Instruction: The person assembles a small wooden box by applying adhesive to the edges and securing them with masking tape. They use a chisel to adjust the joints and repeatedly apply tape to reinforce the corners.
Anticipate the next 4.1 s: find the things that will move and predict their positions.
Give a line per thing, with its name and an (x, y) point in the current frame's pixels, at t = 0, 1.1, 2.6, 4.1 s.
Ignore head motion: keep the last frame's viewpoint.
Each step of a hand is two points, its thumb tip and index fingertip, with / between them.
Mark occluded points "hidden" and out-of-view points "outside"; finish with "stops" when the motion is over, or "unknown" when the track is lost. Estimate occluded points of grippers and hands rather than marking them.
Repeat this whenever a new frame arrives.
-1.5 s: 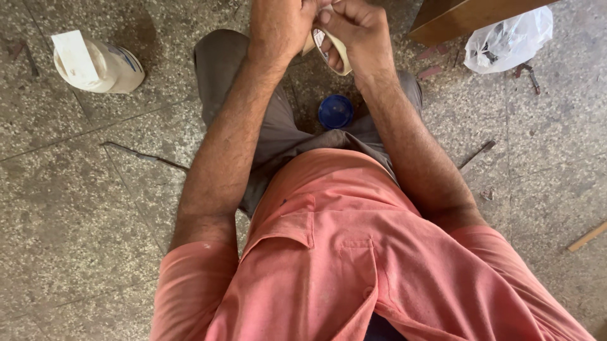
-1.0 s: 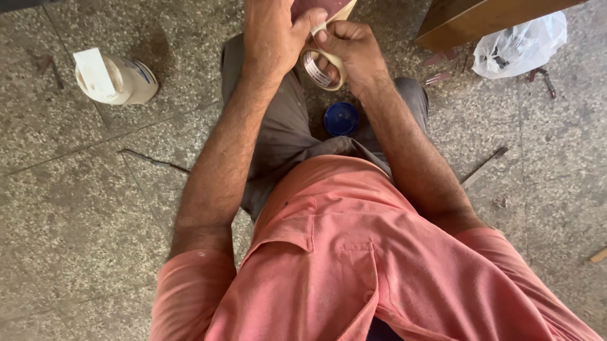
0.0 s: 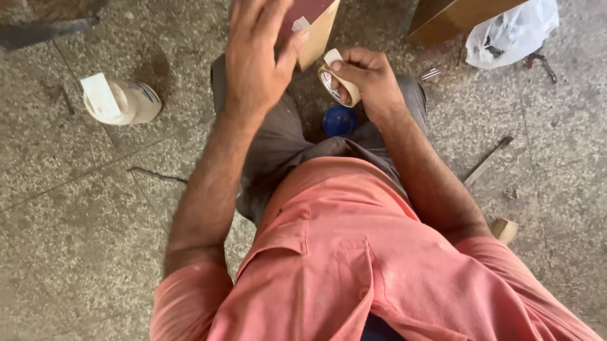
masking tape roll: (339, 85) (336, 52) (369, 51) outside
wooden box with maroon laminate: (305, 27) (321, 6) outside outside
left hand: (310, 41)/(292, 2) outside (367, 1)/(359, 4) (311, 18)/outside
right hand: (336, 64)/(331, 70) (335, 31)/(330, 44) (361, 24)/(356, 33) outside

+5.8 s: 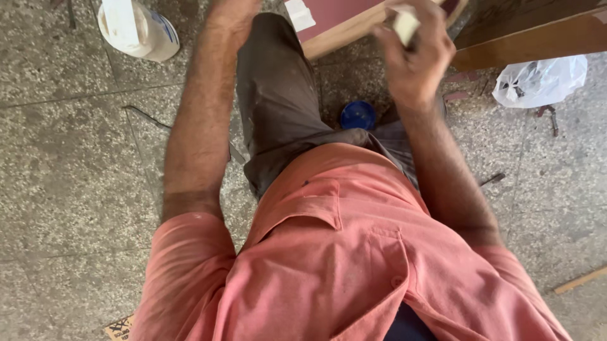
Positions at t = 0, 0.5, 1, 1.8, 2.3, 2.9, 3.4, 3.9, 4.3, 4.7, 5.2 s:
masking tape roll: (406, 26) (398, 20) (390, 14) (320, 69) (323, 79) (323, 100) (358, 68) (348, 56) (348, 72) (328, 105) (383, 57)
wooden box with maroon laminate: hidden hidden (333, 17) (339, 10) (349, 15) (337, 8) outside outside outside outside outside
right hand: (378, 18)/outside (329, 25)/outside (365, 21)/(365, 16) (312, 43)/(307, 52) (316, 50)/(314, 62) (313, 82)/(308, 84) (351, 39)/(343, 45) (353, 35)/(347, 41) (345, 36)/(341, 49) (329, 67)/(323, 71) (385, 37)/(376, 41)

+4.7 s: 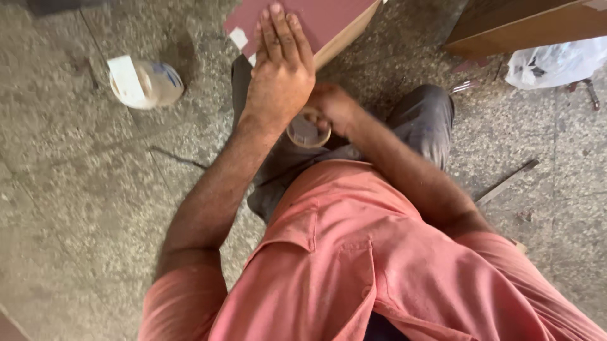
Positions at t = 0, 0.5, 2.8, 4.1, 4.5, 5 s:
masking tape roll: (309, 129) (346, 81) hidden (437, 39) (435, 53) (411, 38)
wooden box with maroon laminate: (308, 25) (311, 5) (341, 27) (347, 31) (352, 20) (351, 22)
left hand: (296, 48)/(289, 20) (354, 58)/(337, 37) outside outside (403, 7)/outside unknown
right hand: (303, 92)/(299, 97) (342, 62)/(334, 67) unknown

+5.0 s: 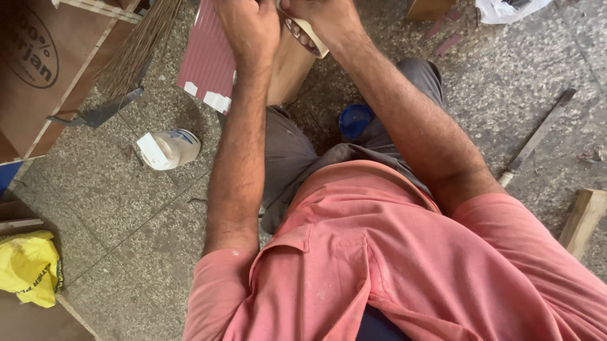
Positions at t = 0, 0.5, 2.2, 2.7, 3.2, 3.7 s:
masking tape roll: (305, 36) (312, 44) hidden outside (316, 76) (316, 76)
wooden box with maroon laminate: (244, 54) (247, 54) hidden (230, 68) (222, 78) (225, 47)

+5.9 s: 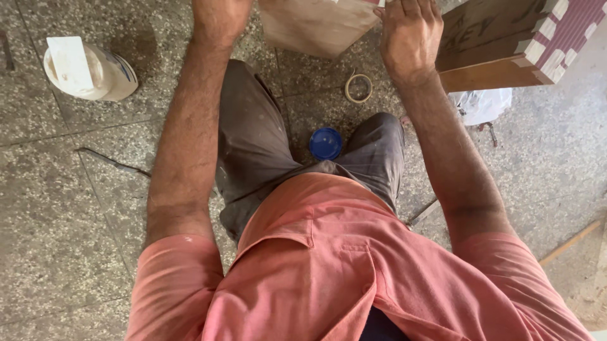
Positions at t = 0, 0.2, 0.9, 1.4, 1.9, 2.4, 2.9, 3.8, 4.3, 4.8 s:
wooden box with maroon laminate: (318, 23) (318, 23) (319, 21) (332, 7) (369, 57) (374, 68) (378, 68) (412, 48) (418, 39) (379, 36)
long metal file with pale handle: (424, 213) (424, 213) (424, 213) (424, 213) (424, 213) (424, 213) (424, 213) (457, 197) (449, 196) (465, 181)
right hand: (378, 13)/(388, 7) (383, 12)/(393, 3) (385, 7)/outside (376, 15)/outside (394, 49)/(398, 41) (394, 54)/(394, 47) (395, 76)/(388, 66) (420, 210)/(433, 216) (429, 202)/(435, 200) (460, 201)/(455, 202)

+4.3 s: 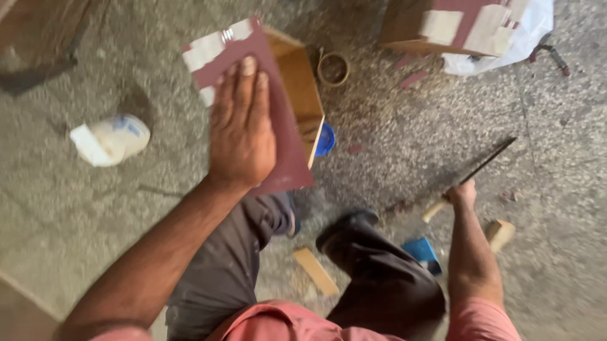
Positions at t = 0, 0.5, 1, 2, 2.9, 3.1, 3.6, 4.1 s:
wooden box with maroon laminate: (261, 106) (239, 89) (250, 65) (258, 74) (256, 66) stops
long metal file with pale handle: (470, 177) (425, 230) (313, 75) (320, 89) (294, 46) (344, 73) (324, 87) (317, 85)
left hand: (260, 111)/(258, 73) (259, 96)/(251, 61) (278, 112)/(273, 84) (282, 114)/(280, 88) (286, 108)/(282, 77) (280, 110)/(278, 80) (284, 106)/(283, 78) (287, 93)/(278, 63)
right hand: (445, 183)/(456, 179) (406, 259)/(403, 256) (275, 114)/(284, 65) (283, 122)/(294, 70) (275, 76)/(277, 34) (300, 114)/(313, 65) (310, 128)/(316, 75) (290, 119)/(296, 77)

